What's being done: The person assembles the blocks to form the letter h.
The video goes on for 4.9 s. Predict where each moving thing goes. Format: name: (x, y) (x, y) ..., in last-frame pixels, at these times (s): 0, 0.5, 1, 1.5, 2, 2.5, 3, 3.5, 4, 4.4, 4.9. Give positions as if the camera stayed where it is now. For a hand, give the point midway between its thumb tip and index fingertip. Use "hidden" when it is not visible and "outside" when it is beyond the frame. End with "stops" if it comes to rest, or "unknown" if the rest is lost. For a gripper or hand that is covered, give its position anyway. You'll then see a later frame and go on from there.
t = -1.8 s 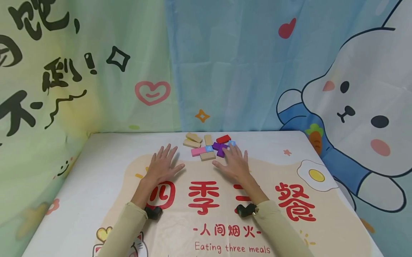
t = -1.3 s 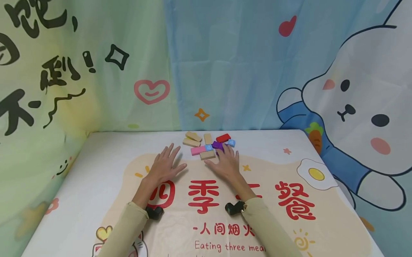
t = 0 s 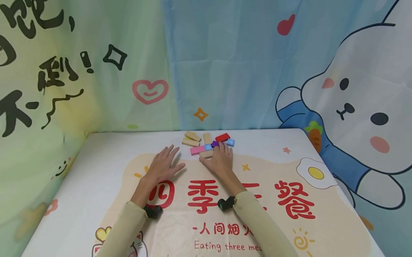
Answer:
plain wooden rectangular block: (206, 154) (205, 156) (198, 167) (193, 179) (184, 199) (182, 206) (182, 205) (182, 209) stops
left hand: (187, 156) (190, 157) (190, 160) (188, 169) (185, 184) (185, 194) (188, 205) stops
right hand: (212, 151) (212, 155) (204, 166) (198, 178) (190, 196) (188, 203) (202, 192) (219, 170) (226, 151) (226, 146) (226, 146)

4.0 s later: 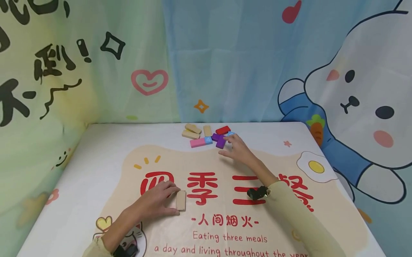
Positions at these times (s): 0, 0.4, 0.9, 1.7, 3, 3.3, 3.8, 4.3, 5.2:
long purple block: (221, 142) (221, 142) (221, 142) (221, 142) (221, 144) (210, 148) (191, 166) (184, 182) (182, 182)
right hand: (226, 145) (226, 140) (226, 140) (227, 140) (225, 144) (216, 147) (196, 165) (190, 180) (188, 180)

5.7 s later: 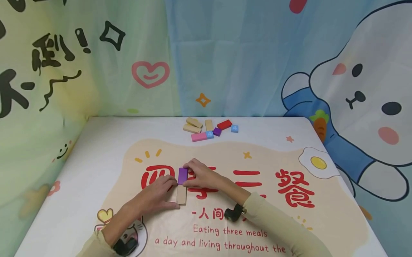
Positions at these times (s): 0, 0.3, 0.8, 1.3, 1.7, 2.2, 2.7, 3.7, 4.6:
left hand: (186, 193) (186, 193) (189, 184) stops
right hand: (189, 174) (189, 174) (189, 174) (206, 147) (211, 140) (212, 135) (212, 136) (213, 136) (216, 140)

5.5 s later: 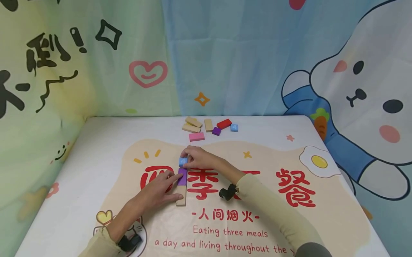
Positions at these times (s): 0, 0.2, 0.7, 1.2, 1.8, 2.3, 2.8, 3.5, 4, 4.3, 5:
right hand: (189, 161) (188, 163) (189, 164) (189, 164) (196, 157) (204, 154) (207, 151) (205, 140) (202, 138) (201, 138) (202, 142)

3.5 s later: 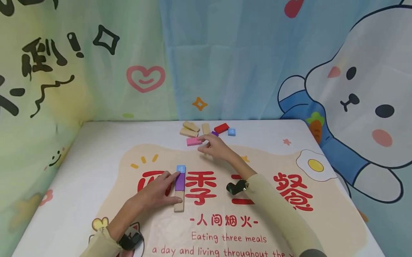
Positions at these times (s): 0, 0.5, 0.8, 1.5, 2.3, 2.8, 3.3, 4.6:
pink rectangular block: (194, 141) (194, 141) (194, 142) (193, 145) (192, 150) (193, 150) (183, 157) (182, 157)
right hand: (203, 144) (199, 142) (198, 142) (200, 145) (198, 149) (198, 151) (190, 155) (188, 156)

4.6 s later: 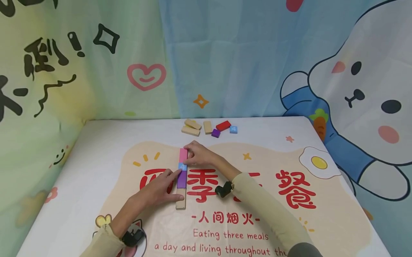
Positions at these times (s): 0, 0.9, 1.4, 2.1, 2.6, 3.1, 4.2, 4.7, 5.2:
right hand: (189, 154) (222, 134) (221, 135) (219, 136) (218, 138) (218, 138) (217, 138) (215, 132) (210, 128)

